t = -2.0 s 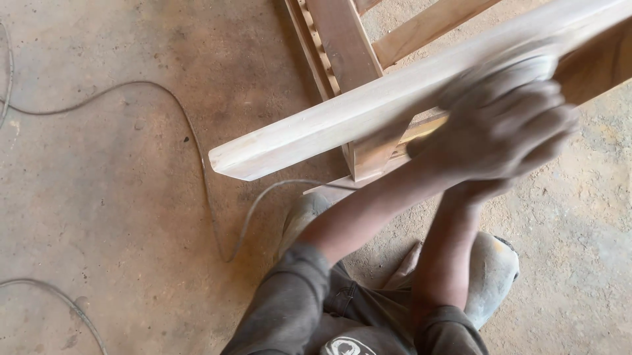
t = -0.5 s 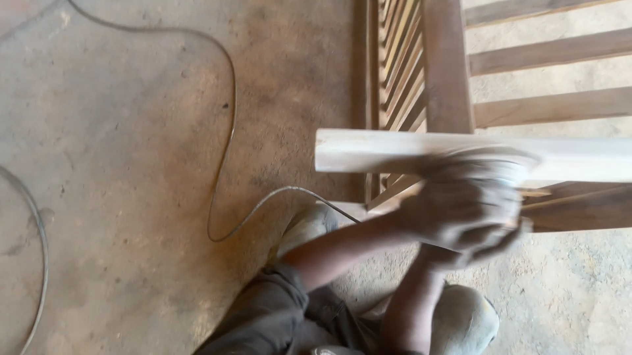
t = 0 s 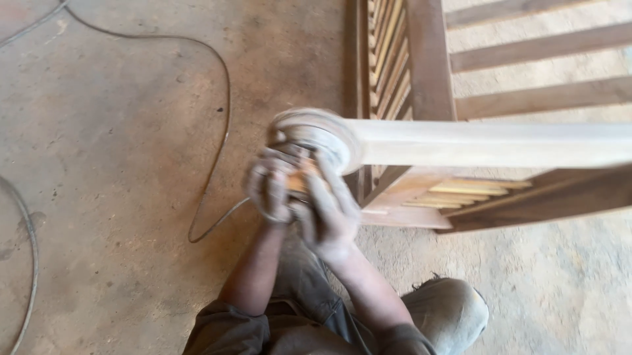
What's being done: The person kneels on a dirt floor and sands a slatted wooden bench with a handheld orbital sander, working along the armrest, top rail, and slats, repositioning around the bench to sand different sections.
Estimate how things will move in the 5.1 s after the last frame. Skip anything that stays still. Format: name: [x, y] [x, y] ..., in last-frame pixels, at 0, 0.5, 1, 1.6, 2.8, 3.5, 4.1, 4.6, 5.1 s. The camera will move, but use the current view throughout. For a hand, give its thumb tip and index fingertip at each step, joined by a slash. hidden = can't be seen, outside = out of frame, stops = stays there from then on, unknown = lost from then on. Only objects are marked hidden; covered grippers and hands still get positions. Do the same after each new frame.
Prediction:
orange and grey orbital sander: [310, 156] [563, 156] [342, 163] outside [440, 154] outside outside [589, 147] [573, 171]
left hand: [278, 170]/[289, 165] [610, 178]/[601, 167] [364, 188]/[367, 174] [585, 301]/[606, 292] [325, 253]/[326, 250] [313, 243]/[315, 240] [320, 241]/[320, 239] [320, 250]/[322, 248] [314, 244]/[317, 242]
right hand: [298, 199]/[314, 163] [600, 197]/[605, 173] [344, 211]/[353, 181] outside [460, 184]/[478, 152] outside outside [550, 168]/outside [566, 175]/[624, 190]

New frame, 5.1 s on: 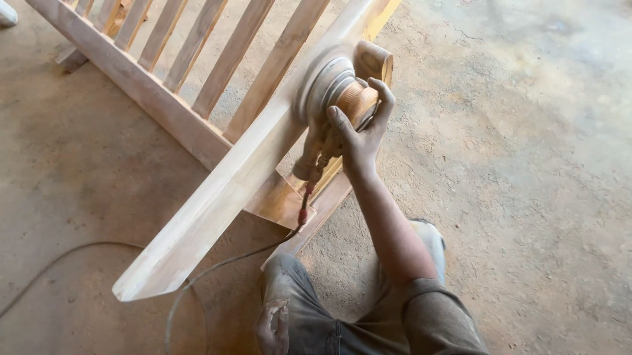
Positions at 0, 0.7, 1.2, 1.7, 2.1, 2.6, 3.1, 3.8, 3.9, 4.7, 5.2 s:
orange and grey orbital sander: [338, 99] [316, 116] [342, 93] [304, 126] [320, 103] [318, 118] [335, 104] [284, 133] [290, 133] [342, 120] [349, 130]
left hand: [284, 302]/[285, 297] [307, 287]/[303, 281] [309, 282]/[303, 276] [306, 287]/[300, 279] [307, 287]/[302, 279] [306, 288]/[301, 279] [308, 285]/[303, 277] [304, 289]/[299, 281] [304, 289]/[299, 281] [308, 283]/[302, 274] [308, 284]/[302, 275]
right hand: [335, 108]/[375, 78] [308, 134]/[344, 90] [333, 112]/[362, 76] [303, 138]/[337, 87] [320, 128]/[348, 88] [313, 133]/[343, 95] [327, 121]/[367, 90] [283, 169]/[310, 115] [285, 165]/[316, 113] [336, 128]/[366, 107] [349, 125]/[368, 117]

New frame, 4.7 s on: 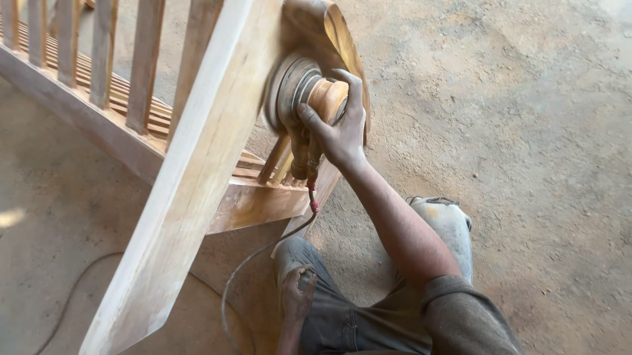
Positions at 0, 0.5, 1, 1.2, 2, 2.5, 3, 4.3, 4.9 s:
orange and grey orbital sander: [308, 96] [322, 103] [332, 118] [338, 123] [327, 115] [341, 126] [326, 115] [354, 138] [349, 121]
left hand: [317, 270]/[311, 260] [317, 271]/[311, 261] [318, 271]/[312, 263] [319, 271]/[312, 262] [314, 271]/[310, 264] [317, 268]/[314, 262] [313, 265]/[308, 259] [328, 275]/[329, 253] [329, 271]/[327, 252]
right hand: [302, 108]/[336, 71] [318, 99]/[343, 81] [330, 96]/[347, 93] [337, 96]/[350, 98] [326, 98]/[346, 98] [339, 100]/[355, 104] [321, 97]/[349, 86] [354, 113]/[363, 123] [337, 104]/[367, 96]

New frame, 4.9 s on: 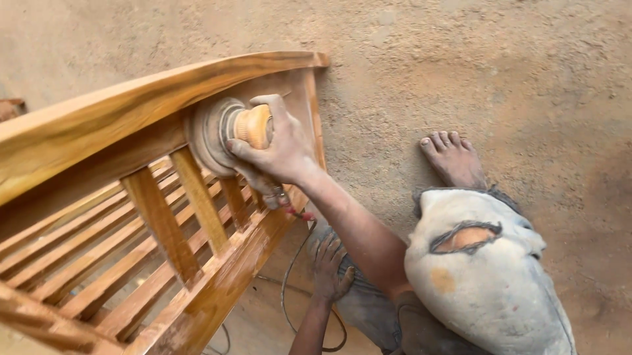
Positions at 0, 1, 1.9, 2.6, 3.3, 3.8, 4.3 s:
orange and grey orbital sander: [234, 130] [272, 111] [112, 215] [173, 169] [292, 104] [250, 125] [63, 257]
left hand: [363, 258]/[354, 234] [355, 259]/[352, 236] [348, 254]/[335, 224] [364, 262]/[349, 232] [355, 259]/[351, 237] [356, 256]/[351, 233] [335, 243]/[323, 217]
right hand: [194, 128]/[230, 67] [246, 94]/[273, 73] [114, 236]/[135, 157] [172, 180]/[192, 121] [273, 87]/[293, 75] [227, 124]/[253, 76] [98, 282]/[90, 195]

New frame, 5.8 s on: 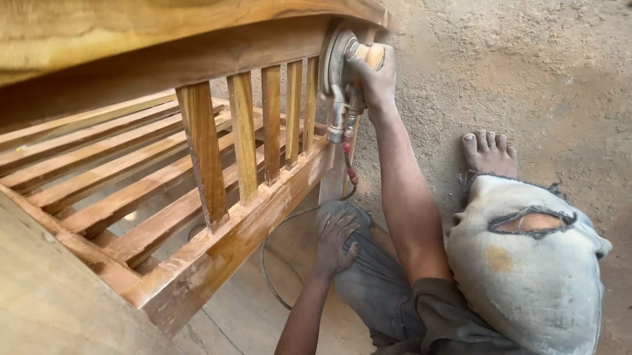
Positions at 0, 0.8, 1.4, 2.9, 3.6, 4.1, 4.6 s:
orange and grey orbital sander: [351, 61] [139, 138] [338, 97] [244, 144] [258, 189] [257, 155] [250, 195]
left hand: [365, 238]/[365, 216] [369, 239]/[362, 211] [376, 236]/[361, 204] [364, 240]/[359, 216] stops
right hand: [330, 24]/[357, 20] [143, 162]/[185, 83] [316, 92]/[367, 52] [252, 165]/[262, 106] [264, 207]/[270, 151] [261, 178]/[275, 125] [261, 213]/[267, 161]

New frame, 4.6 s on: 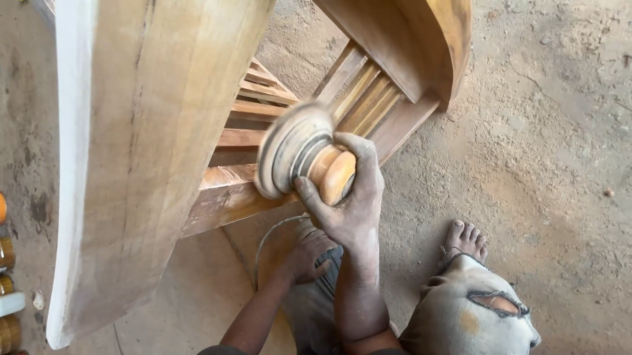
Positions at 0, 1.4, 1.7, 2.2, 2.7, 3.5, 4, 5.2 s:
orange and grey orbital sander: [309, 161] [332, 152] [326, 160] [322, 163] [341, 154] [362, 132] [357, 158] [369, 129]
right hand: [306, 181]/[343, 142] [308, 173]/[364, 157] [305, 177]/[361, 160] [296, 184]/[353, 171] [318, 167]/[372, 160] [333, 146]/[394, 139] [348, 171]/[390, 133] [357, 148]/[394, 113]

